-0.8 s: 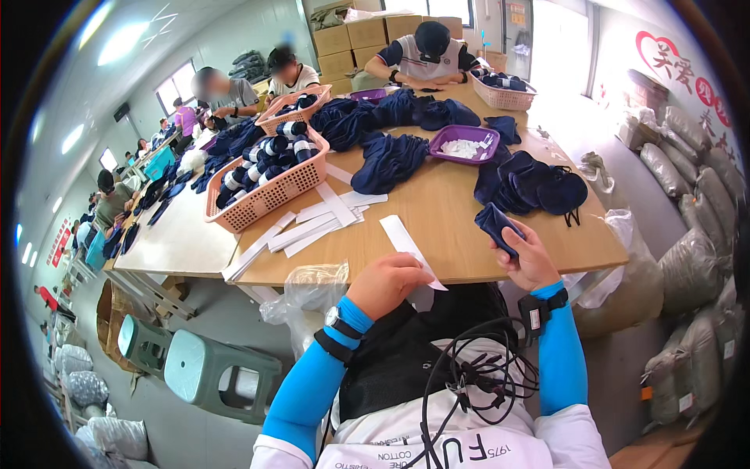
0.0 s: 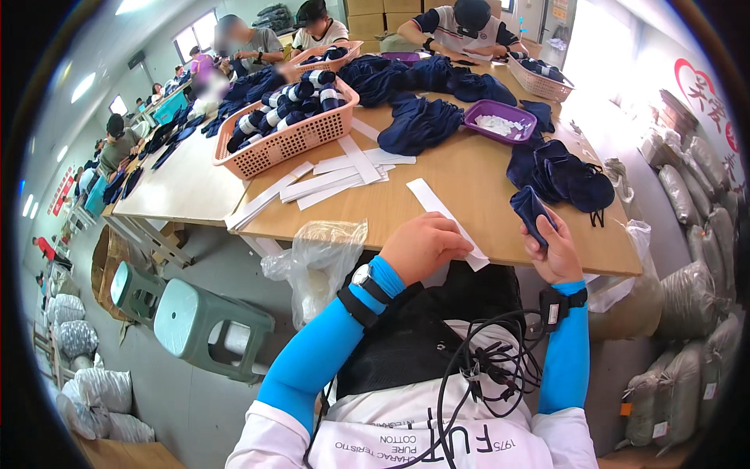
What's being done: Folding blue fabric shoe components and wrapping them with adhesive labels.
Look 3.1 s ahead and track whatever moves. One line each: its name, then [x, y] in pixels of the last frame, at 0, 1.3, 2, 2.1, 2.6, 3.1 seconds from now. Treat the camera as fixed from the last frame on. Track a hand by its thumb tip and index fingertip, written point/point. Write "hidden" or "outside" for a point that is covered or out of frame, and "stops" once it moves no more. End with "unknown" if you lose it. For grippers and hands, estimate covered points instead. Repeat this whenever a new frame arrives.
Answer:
rolled navy blue fabric piece: [533, 215] [620, 225] [498, 244] [498, 242] [499, 238] [503, 242]
white paper label strip: [436, 273] [437, 265] [480, 277] [480, 272] stops
left hand: [461, 252]/[467, 247] [453, 263]/[451, 264] [497, 283]/[492, 275] [494, 277]/[490, 272] [496, 270]/[498, 265] [507, 285]/[509, 266]
right hand: [543, 216]/[527, 203] [620, 242]/[614, 197] [498, 280]/[500, 207] [499, 282]/[499, 208] [504, 284]/[508, 202] [507, 279]/[506, 207]

